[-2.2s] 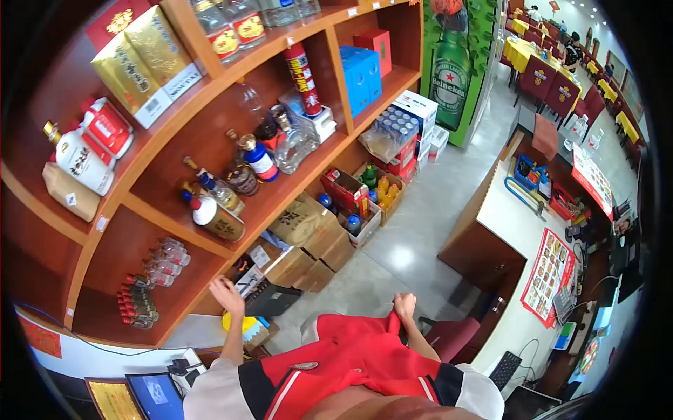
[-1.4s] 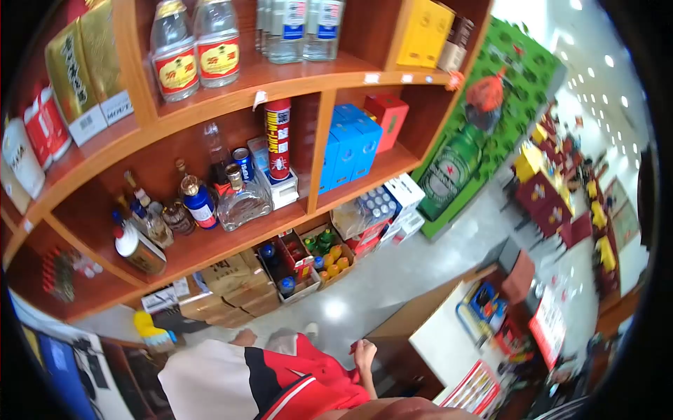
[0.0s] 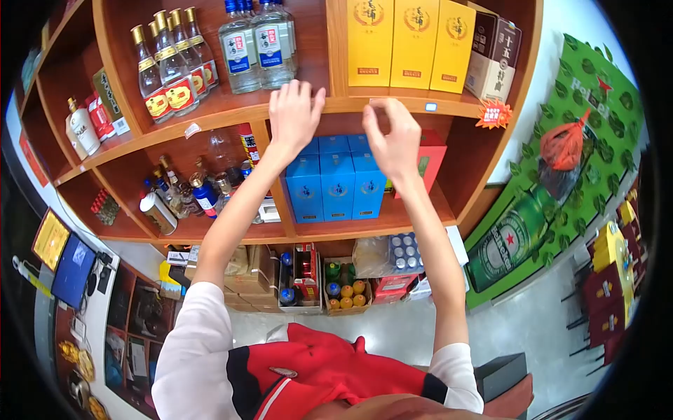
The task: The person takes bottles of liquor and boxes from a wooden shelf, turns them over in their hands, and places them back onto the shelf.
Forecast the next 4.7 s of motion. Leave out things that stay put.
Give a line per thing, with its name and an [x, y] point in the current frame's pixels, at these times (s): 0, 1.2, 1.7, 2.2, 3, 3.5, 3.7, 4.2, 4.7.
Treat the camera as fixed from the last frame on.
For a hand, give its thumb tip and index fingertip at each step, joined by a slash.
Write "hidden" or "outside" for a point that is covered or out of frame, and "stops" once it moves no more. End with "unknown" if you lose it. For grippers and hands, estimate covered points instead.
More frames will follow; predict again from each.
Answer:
clear liquor bottle with gold cap and red-yellow label: [175, 73] [175, 73] [183, 85] [185, 75] [101, 195] [56, 238] [49, 233] [42, 175] [54, 160]
left hand: [321, 92]/[309, 92] [285, 89]/[281, 90] [157, 40]/[148, 38] [176, 40]/[165, 37] [60, 195]/[69, 175] [28, 241]/[33, 233] [25, 234]/[30, 228] [25, 161]/[29, 162] [41, 144]/[43, 146]
right hand: [367, 109]/[373, 110] [337, 99]/[350, 89] [200, 110]/[213, 90] [172, 113]/[204, 81] [136, 206]/[122, 167] [69, 252]/[56, 226] [59, 245]/[49, 223] [45, 190]/[46, 172] [55, 174]/[59, 155]

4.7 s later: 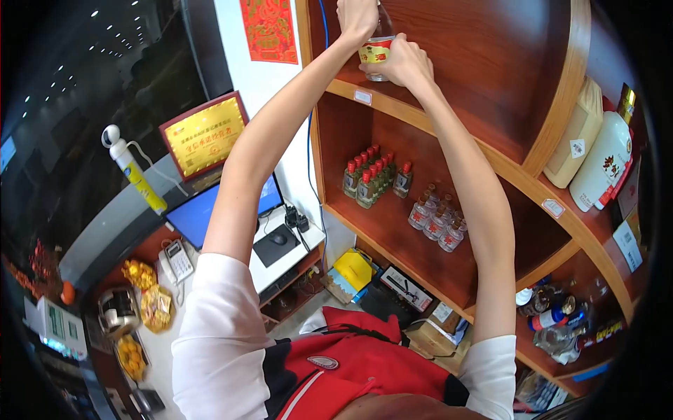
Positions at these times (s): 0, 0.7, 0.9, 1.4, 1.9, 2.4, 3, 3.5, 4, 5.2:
clear liquor bottle with gold cap and red-yellow label: [377, 44] [378, 30] stops
left hand: outside [388, 1]/outside [388, 6]/outside [383, 12]/outside [420, 3]/outside unknown
right hand: [363, 72]/[399, 48] [371, 54]/[393, 44] [382, 48]/[397, 41] [379, 52]/[398, 44] [384, 111]/[406, 103] unknown

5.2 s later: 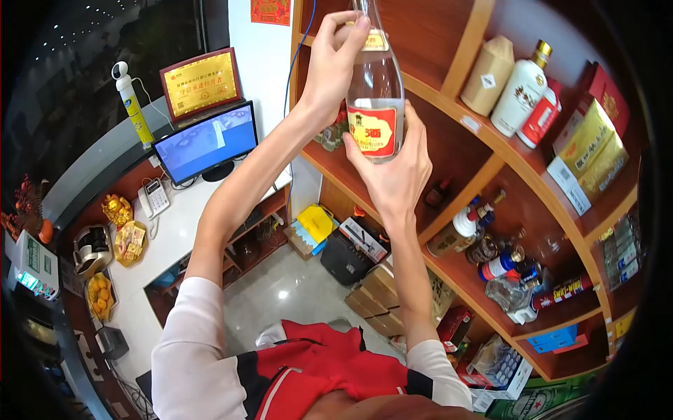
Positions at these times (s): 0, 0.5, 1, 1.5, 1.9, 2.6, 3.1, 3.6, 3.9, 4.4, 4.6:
clear liquor bottle with gold cap and red-yellow label: [373, 94] [359, 14] [350, 17] [352, 12] [353, 14] [352, 13] [344, 11] stops
clear liquor bottle with gold cap and red-yellow label: hidden hidden hidden hidden hidden hidden hidden [621, 240] [615, 236] [609, 231] [607, 233]
left hand: [364, 21]/[365, 22] outside outside [345, 1]/outside [336, 8]/outside [343, 9]/outside [537, 89]/[546, 74] [618, 289]/[626, 277] [639, 225]/[642, 197] [632, 208]/[630, 190] [632, 209]/[633, 192]
right hand: [351, 138]/[407, 101] [343, 34]/[375, 19] [332, 33]/[364, 21] [332, 25]/[360, 16] [343, 18]/[363, 19] [344, 38]/[365, 26] [528, 178]/[540, 178] [572, 329]/[574, 332] [595, 302]/[598, 303] [595, 236]/[607, 232] [592, 231]/[601, 224]

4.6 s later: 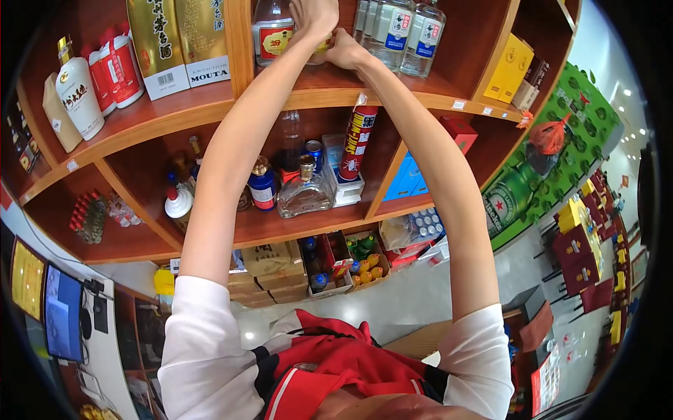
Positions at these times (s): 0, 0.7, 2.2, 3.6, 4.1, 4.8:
clear liquor bottle with gold cap and red-yellow label: [319, 40] [390, 72] [25, 230] [31, 140] [37, 125] [39, 125]
right hand: [305, 60]/[324, 41] [375, 106]/[417, 71] [40, 264]/[30, 225] [32, 167]/[39, 138] [41, 145]/[47, 128] [41, 145]/[45, 128]

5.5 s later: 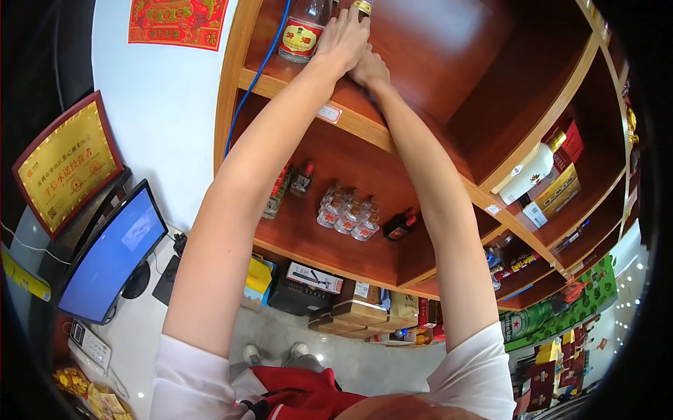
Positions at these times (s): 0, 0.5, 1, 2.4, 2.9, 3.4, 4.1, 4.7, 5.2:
clear liquor bottle with gold cap and red-yellow label: [355, 34] [359, 46] [377, 44] stops
clear liquor bottle with gold cap and red-yellow label: hidden hidden hidden [549, 211] [557, 223] [561, 276] [524, 331] [492, 348] [491, 162]
left hand: [362, 38]/[358, 22] [399, 30]/[401, 20] [538, 248]/[546, 238] [535, 232]/[532, 228] [576, 266]/[579, 260] [576, 263]/[575, 248] [539, 322]/[532, 307] [518, 338]/[511, 330] [516, 150]/[520, 82]
right hand: [342, 58]/[362, 48] [431, 164]/[446, 156] [534, 261]/[541, 256] [543, 218]/[547, 204] [553, 234]/[554, 219] [560, 290]/[557, 272] [510, 343]/[528, 323] [466, 363]/[501, 329] [462, 209]/[493, 164]

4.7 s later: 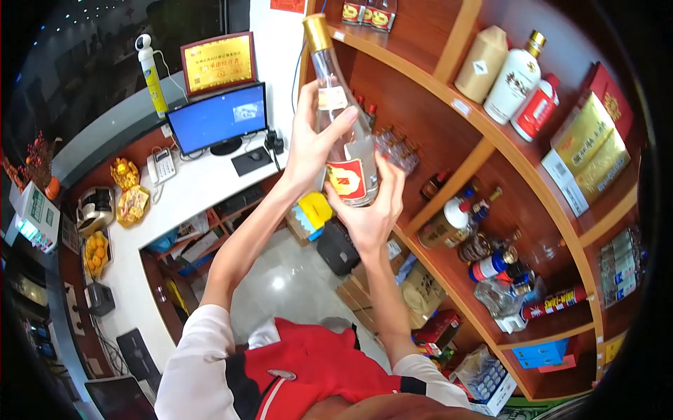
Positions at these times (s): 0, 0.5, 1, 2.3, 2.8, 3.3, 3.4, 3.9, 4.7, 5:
clear liquor bottle with gold cap and red-yellow label: [345, 142] [363, 17] [370, 10] hidden [373, 7] [373, 7] [373, 7] hidden hidden hidden
left hand: [357, 113]/[335, 83] [378, 6]/outside [383, 2]/outside [369, 1]/outside [508, 166]/[521, 149] [581, 316]/[592, 304] [590, 321]/[599, 307] [596, 299]/[597, 288] [628, 223]/[634, 209] [630, 211]/[631, 187]
right hand: [334, 184]/[380, 151] [347, 41]/[381, 24] [359, 28]/[385, 22] [360, 28]/[375, 28] [504, 198]/[511, 201] [531, 323]/[533, 326] [536, 331]/[535, 337] [593, 318]/[603, 315] [605, 294]/[603, 300] [600, 233]/[612, 226]

